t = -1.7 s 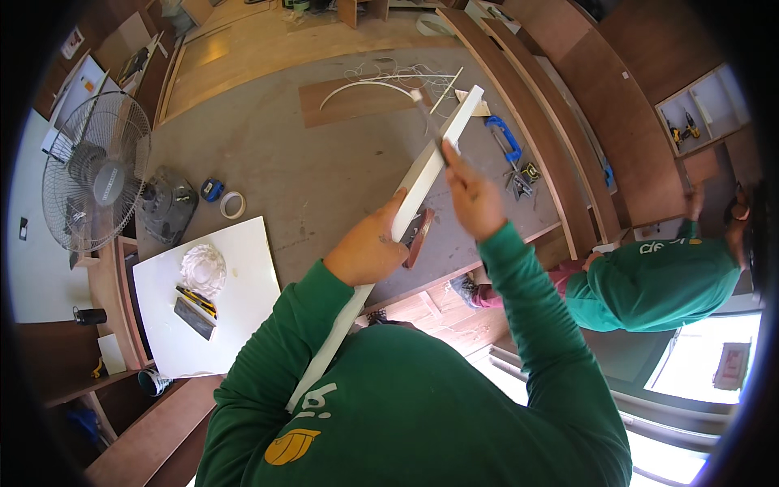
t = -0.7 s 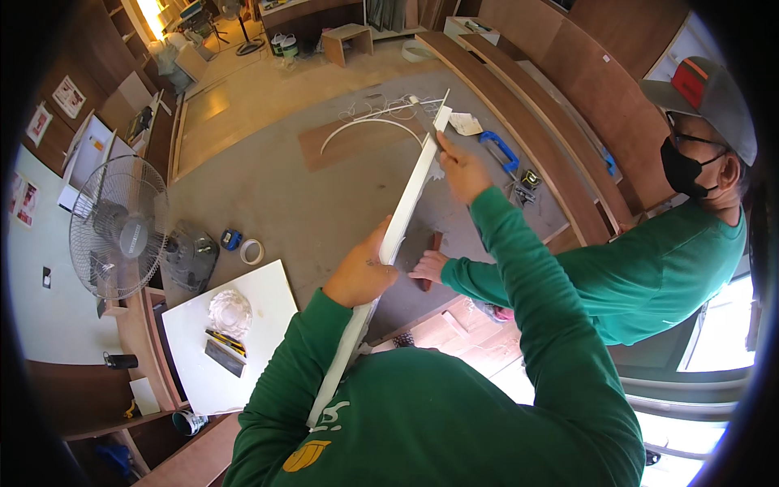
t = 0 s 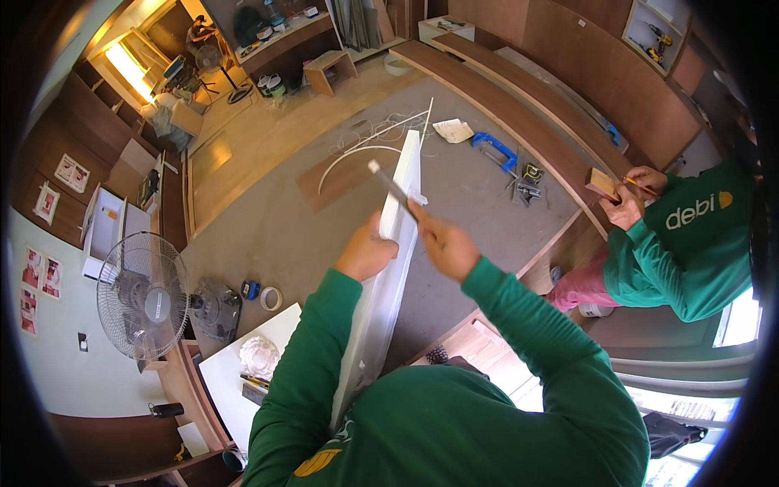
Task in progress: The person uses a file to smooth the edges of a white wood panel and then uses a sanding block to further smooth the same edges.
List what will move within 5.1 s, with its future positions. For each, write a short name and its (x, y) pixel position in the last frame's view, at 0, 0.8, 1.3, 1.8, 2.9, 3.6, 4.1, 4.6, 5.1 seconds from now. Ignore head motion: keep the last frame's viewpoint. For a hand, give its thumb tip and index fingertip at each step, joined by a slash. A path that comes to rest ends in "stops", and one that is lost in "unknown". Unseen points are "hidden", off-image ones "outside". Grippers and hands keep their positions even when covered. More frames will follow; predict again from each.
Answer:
white wood panel: (385, 280) (401, 240) (405, 239) (404, 240) (405, 245) (404, 253) (409, 258) (410, 255) (409, 251)
file with black handle: (414, 214) (460, 185) (450, 153) (456, 142) (461, 144) (462, 202) (444, 170) (447, 159) (455, 145)
left hand: (391, 250)/(391, 210) (407, 249)/(399, 197) (411, 243)/(402, 187) (410, 248)/(403, 194) stops
right hand: (421, 224)/(411, 197) (460, 190)/(452, 167) (452, 160)/(443, 143) (454, 145)/(447, 133) (441, 133)/(443, 141) (464, 212)/(454, 186) (451, 181)/(438, 162) (454, 169)/(444, 153) (457, 152)/(447, 137)

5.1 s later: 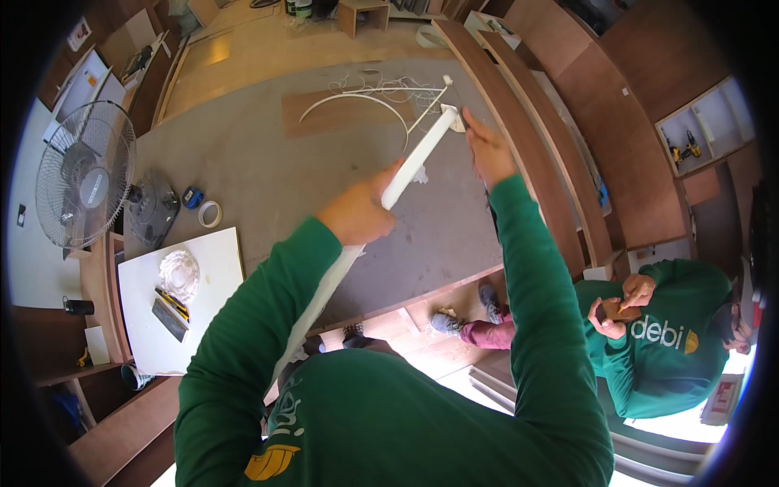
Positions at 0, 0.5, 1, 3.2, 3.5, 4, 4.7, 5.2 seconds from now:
white wood panel: (380, 217) (383, 218) (381, 224) (374, 241) (369, 242) (365, 234) (358, 222) (357, 220)
file with black handle: (469, 131) (474, 135) (432, 144) (426, 278) (425, 241) (422, 240) (420, 269) (422, 239)
left hand: (387, 217)/(403, 159) (392, 218)/(405, 158) (395, 220)/(406, 162) (391, 282)/(395, 231) (387, 283)/(395, 221) (379, 279)/(393, 214) (368, 270)/(384, 205) (368, 271)/(382, 206)
right hand: (468, 139)/(464, 120) (474, 140)/(467, 119) (435, 160)/(428, 137) (432, 294)/(421, 264) (429, 257)/(424, 224) (424, 261)/(420, 230) (427, 271)/(422, 244) (427, 249)/(423, 220)

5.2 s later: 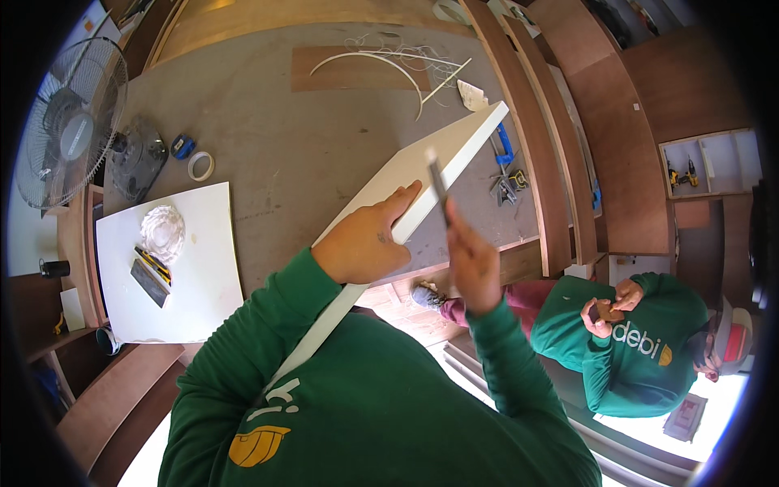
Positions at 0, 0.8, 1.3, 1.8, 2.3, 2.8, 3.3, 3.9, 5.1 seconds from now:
white wood panel: (387, 192) (388, 190) (390, 192) (390, 193) (389, 198) (388, 229) (363, 231) (336, 241) (348, 226)
file with black handle: (448, 219) (450, 220) (474, 178) (492, 155) (464, 224) (448, 216) (414, 272) (442, 226) (461, 191)
left hand: (395, 248)/(415, 181) (397, 249)/(415, 181) (403, 255)/(413, 184) (401, 252)/(419, 181) (424, 235)/(419, 184) (383, 280)/(384, 225) (362, 287)/(376, 219) (353, 286)/(374, 218) (356, 285)/(380, 217)
right hand: (452, 231)/(451, 200) (455, 225)/(455, 197) (480, 177)/(476, 152) (494, 152)/(492, 131) (466, 243)/(465, 205) (447, 233)/(447, 196) (416, 290)/(416, 251) (437, 256)/(438, 221) (455, 210)/(459, 178)

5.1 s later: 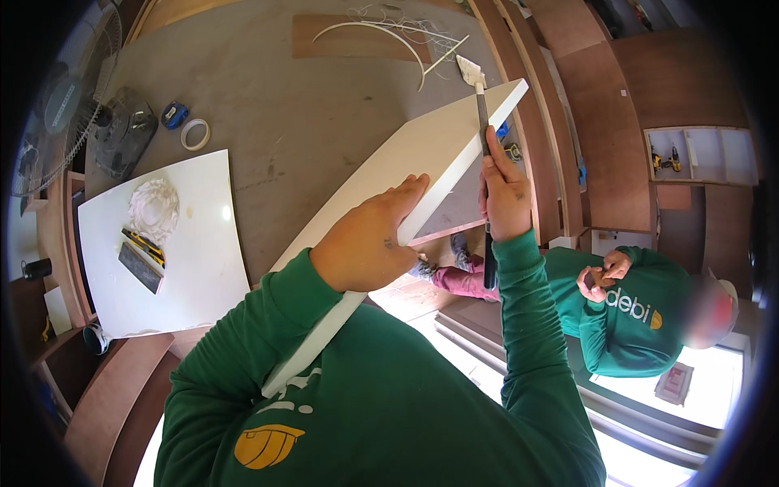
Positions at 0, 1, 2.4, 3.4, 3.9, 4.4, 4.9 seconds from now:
white wood panel: (387, 185) (398, 178) (378, 200) (384, 197) (399, 191) (361, 223) (348, 258)
file with black handle: (487, 156) (478, 125) (435, 200) (422, 203) (463, 133) (463, 127) (419, 222)
left hand: (397, 245)/(418, 176) (373, 228)/(397, 162) (339, 270)/(341, 219) (327, 294)/(347, 210) (327, 305)/(358, 261) (258, 371)/(278, 347) (280, 360)/(285, 324)
right hand: (482, 173)/(483, 144) (477, 134)/(476, 107) (435, 216)/(438, 179) (428, 217)/(427, 183) (462, 143)/(461, 111) (462, 137)/(459, 103) (422, 239)/(422, 201)

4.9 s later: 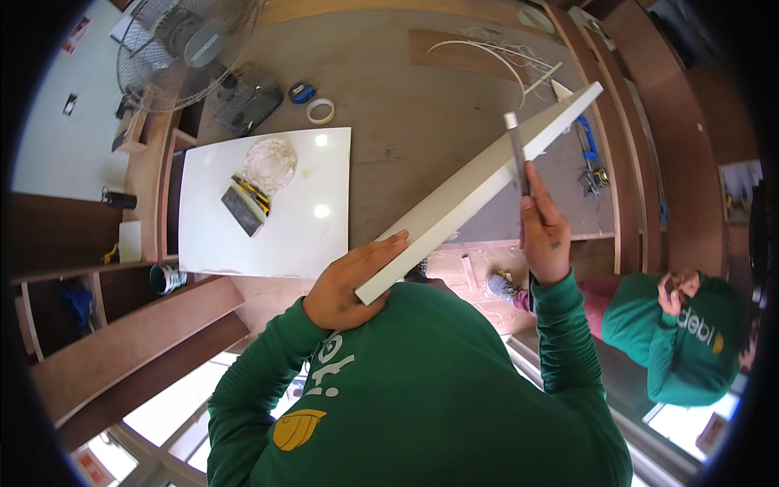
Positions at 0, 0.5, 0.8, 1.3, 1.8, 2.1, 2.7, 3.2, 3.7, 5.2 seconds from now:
white wood panel: (469, 192) (444, 188) (431, 188) (431, 184) (439, 168) (465, 159) (502, 144) (517, 133) (520, 138) (446, 191)
file with black handle: (525, 185) (450, 261) (470, 221) (479, 216) (509, 253) (464, 308) (485, 263) (486, 260) (571, 222) (232, 159)
left hand: (379, 286)/(402, 237) (373, 275)/(401, 216) (368, 265)/(395, 205) (372, 262)/(394, 201) (380, 264)/(393, 223) (367, 259)/(388, 227) (374, 253)/(381, 192) (445, 181)/(431, 160) (432, 213)/(419, 187) (268, 207)/(256, 204)
right hand: (526, 200)/(528, 168) (448, 281)/(449, 245) (457, 245)/(466, 209) (466, 234)/(473, 201) (505, 242)/(506, 232) (462, 280)/(462, 281) (480, 249)/(480, 253) (481, 250)/(481, 254) (576, 198)/(563, 193) (420, 101)/(409, 93)

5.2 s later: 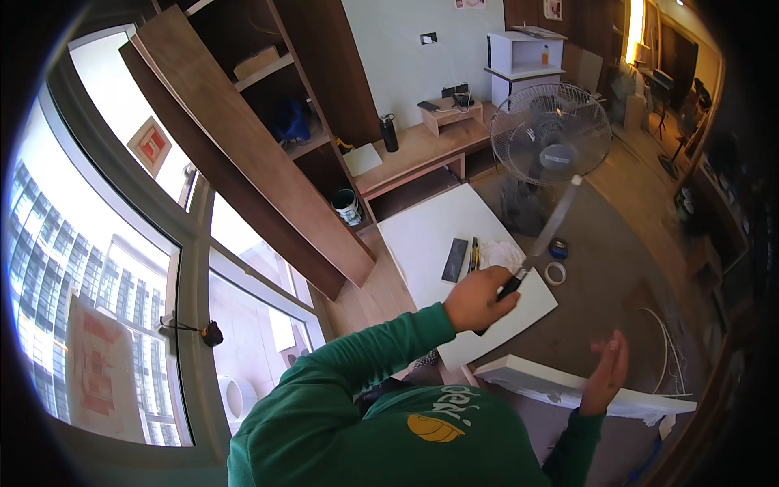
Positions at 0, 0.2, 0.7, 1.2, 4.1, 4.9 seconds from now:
white wood panel: (572, 396) (563, 392) (558, 376) (586, 376) (588, 388) (612, 407)
file with black handle: (531, 258) (493, 248) (499, 282) (503, 299) stops
shiny flat metal strip: hidden hidden hidden hidden (647, 325) (614, 448)
left hand: (515, 300)/(509, 289) (479, 290)/(471, 283) (484, 310)/(478, 305) (476, 319)/(472, 311) (556, 340)/(560, 359) (554, 407)/(570, 405)
right hand: (616, 343)/(614, 332) (601, 342)/(604, 338) (602, 342)/(610, 344) (595, 334)/(600, 339) (581, 375)/(617, 383) (608, 458)/(621, 423)

